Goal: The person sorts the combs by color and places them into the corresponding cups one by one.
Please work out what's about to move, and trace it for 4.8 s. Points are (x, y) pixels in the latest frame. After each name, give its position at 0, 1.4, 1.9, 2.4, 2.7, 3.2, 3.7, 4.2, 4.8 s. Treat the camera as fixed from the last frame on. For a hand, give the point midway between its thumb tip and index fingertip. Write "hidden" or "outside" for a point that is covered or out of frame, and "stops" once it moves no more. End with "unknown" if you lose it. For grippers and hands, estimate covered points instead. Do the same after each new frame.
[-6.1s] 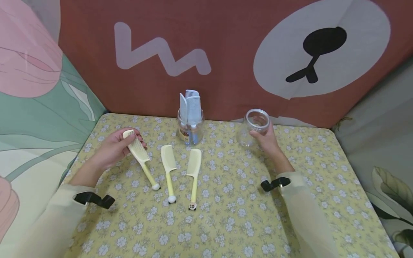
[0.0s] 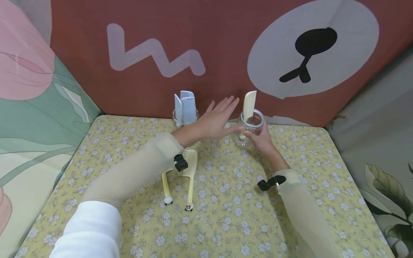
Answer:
yellow comb with panda handle: (165, 178) (165, 178) (165, 172) (165, 172) (162, 173) (162, 172) (168, 172) (175, 166) (195, 139)
left hand: (242, 113) (191, 166) (173, 157) (170, 158) (168, 156) (170, 145) (181, 147) (187, 145) (209, 119)

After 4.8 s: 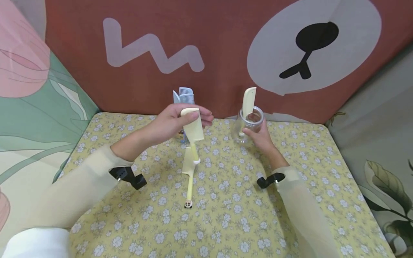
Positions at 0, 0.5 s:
yellow comb with panda handle: (193, 137) (225, 113)
left hand: (208, 116) (242, 87)

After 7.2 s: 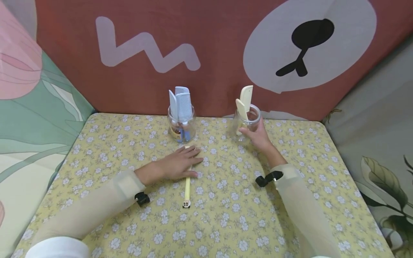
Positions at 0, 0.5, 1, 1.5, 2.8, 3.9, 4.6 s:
yellow comb with panda handle: (188, 178) (182, 174) (178, 177) (173, 175) (181, 160) (198, 141) (230, 121)
left hand: (202, 167) (188, 164) (178, 159) (169, 163) (191, 141) (211, 123) (248, 98)

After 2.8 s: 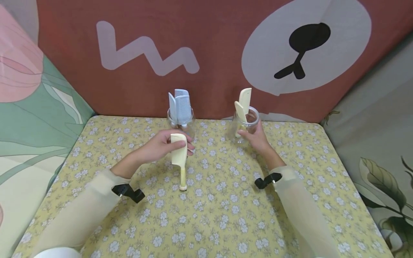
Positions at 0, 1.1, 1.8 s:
yellow comb with panda handle: (181, 162) (198, 143) (229, 124)
left hand: (191, 143) (210, 125) (246, 101)

